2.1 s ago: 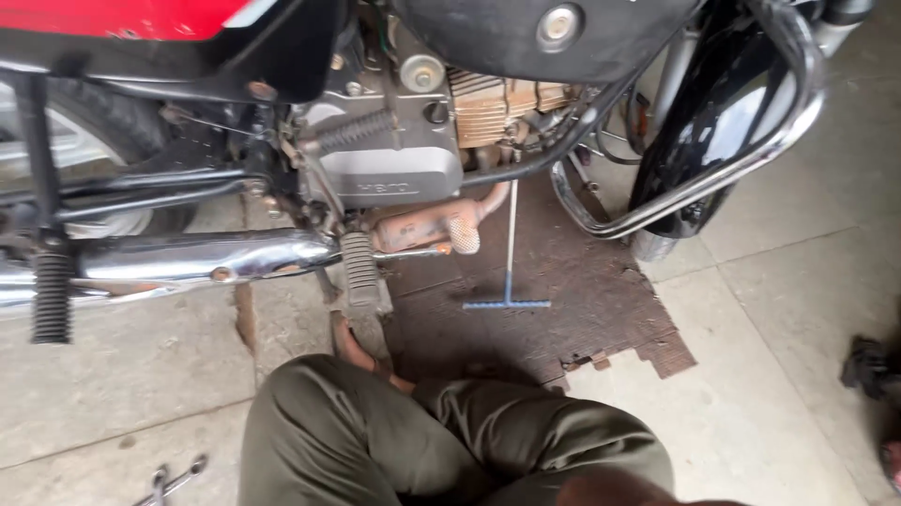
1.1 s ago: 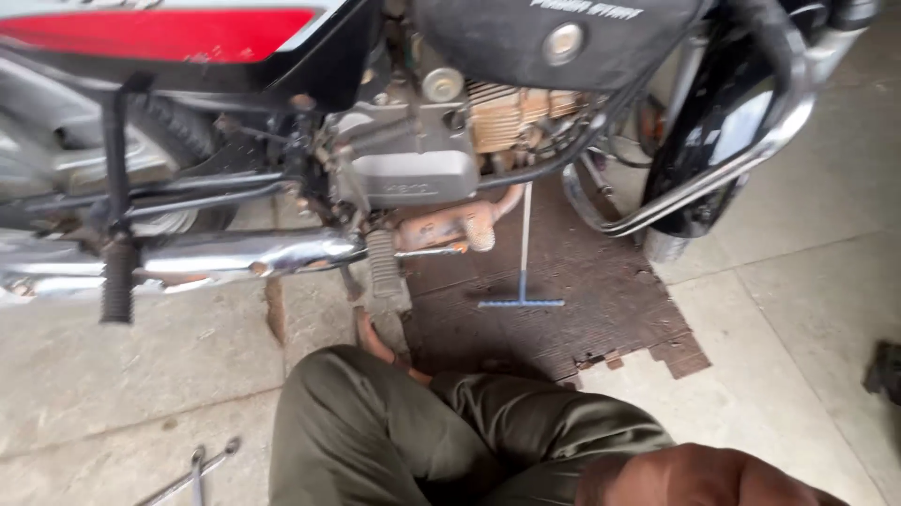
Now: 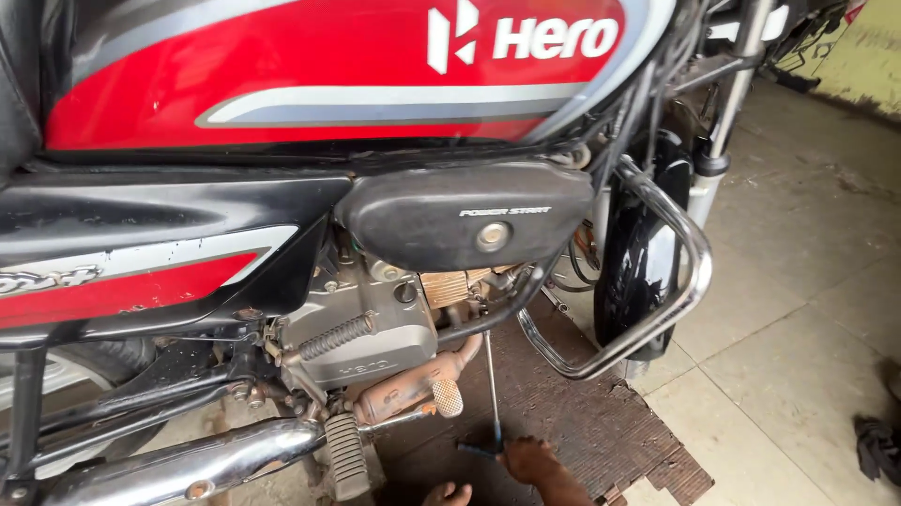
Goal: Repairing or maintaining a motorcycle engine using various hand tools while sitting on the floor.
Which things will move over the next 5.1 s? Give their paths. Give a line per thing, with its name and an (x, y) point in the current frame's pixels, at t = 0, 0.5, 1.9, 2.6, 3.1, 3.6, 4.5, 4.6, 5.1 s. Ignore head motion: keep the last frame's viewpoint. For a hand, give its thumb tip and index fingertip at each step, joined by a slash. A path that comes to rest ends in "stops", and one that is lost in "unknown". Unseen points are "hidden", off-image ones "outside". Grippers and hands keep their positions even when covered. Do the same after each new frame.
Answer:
left hand: (474, 475)/(470, 470) (481, 454)/(479, 464) (488, 478)/(486, 476) (485, 485)/(475, 488) (460, 478)/(448, 484) (465, 472)/(468, 471) (499, 449)/(524, 468) (502, 452)/(524, 471) (503, 448)/(503, 467)
right hand: (496, 455)/(509, 445) (480, 440)/(499, 419) (498, 464)/(510, 447) (492, 455)/(499, 446) (482, 458)/(482, 445) (490, 473)/(503, 469) (506, 482)/(516, 498) (507, 473)/(512, 491) (513, 472)/(498, 485)

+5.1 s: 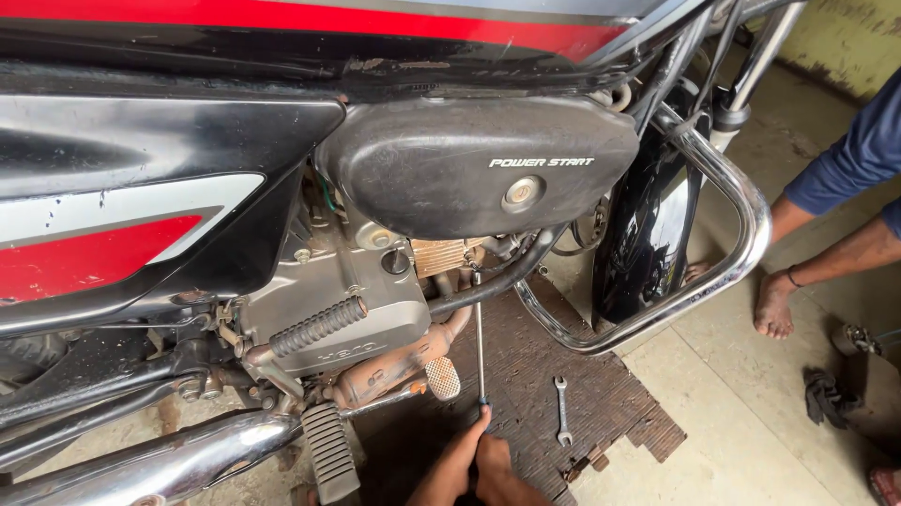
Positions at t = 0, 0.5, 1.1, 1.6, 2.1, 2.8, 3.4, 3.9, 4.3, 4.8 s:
left hand: (484, 408)/(482, 426) (498, 416)/(491, 441) (479, 406)/(486, 422) (456, 405)/(486, 427) (502, 414)/(478, 423) (479, 408)/(431, 408) (476, 411)/(455, 421) (459, 420)/(452, 437) (449, 404)/(482, 417) (457, 405)/(483, 428)
right hand: (490, 429)/(475, 441) (481, 434)/(484, 412) (482, 426)/(499, 452) (494, 421)/(512, 422) (480, 433)/(478, 423) (474, 420)/(497, 417) (463, 427)/(485, 407) (475, 432)/(482, 418) (473, 439)/(488, 410) (465, 451)/(465, 448)

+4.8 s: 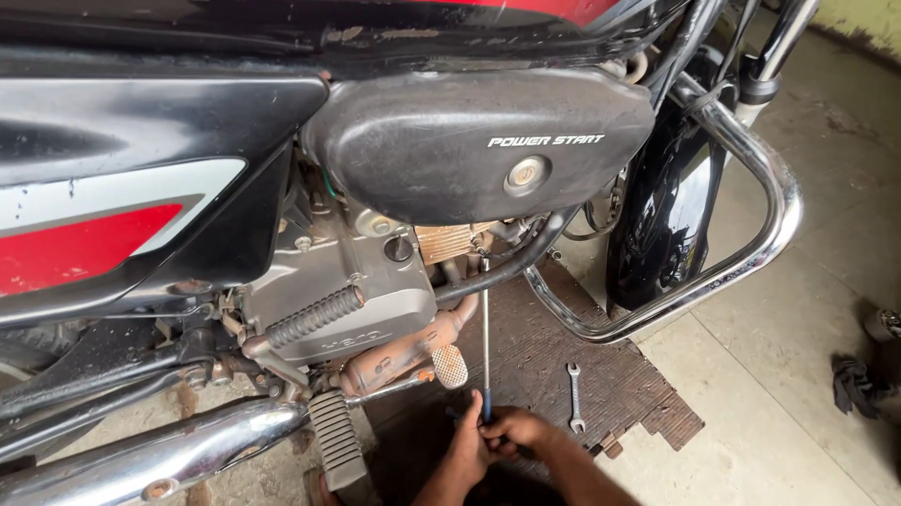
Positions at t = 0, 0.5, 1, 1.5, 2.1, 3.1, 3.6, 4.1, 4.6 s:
left hand: (469, 391)/(495, 414) (471, 392)/(481, 416) (475, 391)/(495, 429) (486, 389)/(453, 401) (478, 396)/(511, 421) (480, 389)/(463, 406) (465, 394)/(496, 419) (505, 401)/(484, 429) (476, 387)/(505, 410)
right hand: (476, 436)/(476, 433) (486, 422)/(477, 416) (482, 424)/(494, 408) (482, 418)/(509, 423) (498, 415)/(527, 437) (486, 419)/(505, 410) (496, 415)/(515, 417) (487, 432)/(499, 427) (496, 409)/(506, 402)

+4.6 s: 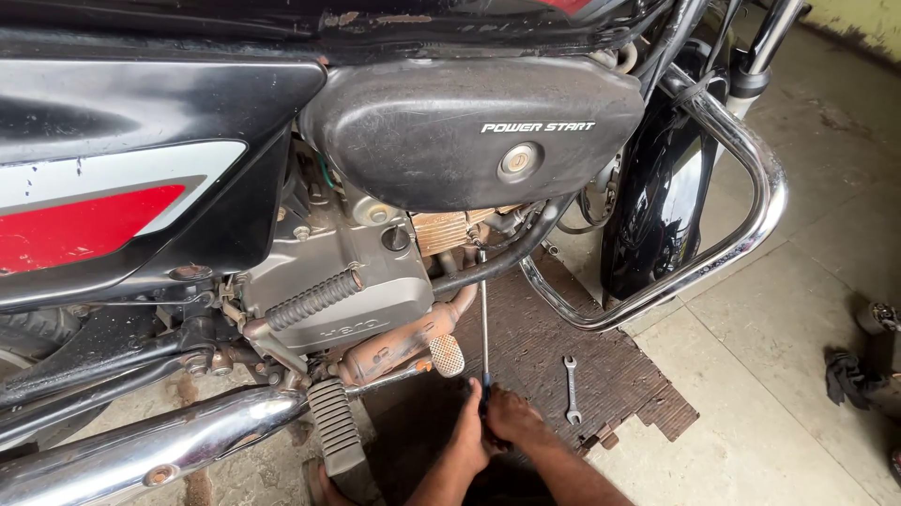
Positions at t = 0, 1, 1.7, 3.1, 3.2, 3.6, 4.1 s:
left hand: (473, 380)/(502, 403) (484, 378)/(481, 375) (485, 376)/(486, 370) (488, 381)/(476, 374) (488, 380)/(476, 372) (483, 378)/(473, 370) (486, 380)/(478, 365)
right hand: (493, 401)/(503, 395) (475, 399)/(482, 399) (484, 411)/(490, 397) (479, 409)/(491, 400) (478, 407)/(488, 401) (469, 404)/(470, 389) (476, 408)/(485, 408)

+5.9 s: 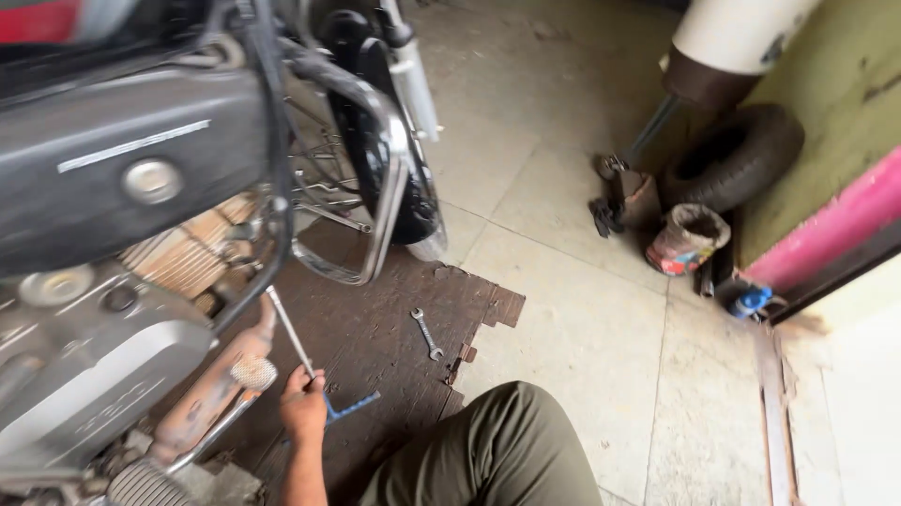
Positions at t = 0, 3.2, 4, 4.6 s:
T-handle socket wrench with blue handle: (298, 351) (371, 335) (367, 365) (364, 333)
left hand: (321, 380)/(313, 366) (381, 425)/(359, 424) (396, 408)/(387, 413) (401, 405)/(376, 394)
right hand: (725, 480)/(707, 475) (801, 467)/(762, 468) (381, 389)/(395, 361) (364, 341)/(355, 344)

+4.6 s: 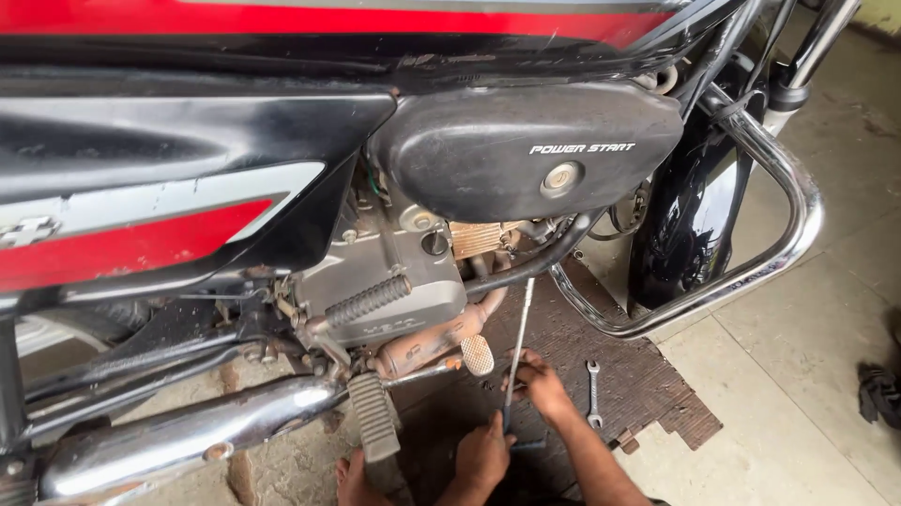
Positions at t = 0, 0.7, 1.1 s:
T-handle socket wrench with blue handle: (517, 356) (511, 332) (506, 334)
left hand: (514, 443)/(495, 415) (517, 414)/(497, 393) (511, 406)/(495, 391)
right hand: (516, 365)/(505, 361) (504, 354)/(505, 338) (506, 358)/(502, 344)

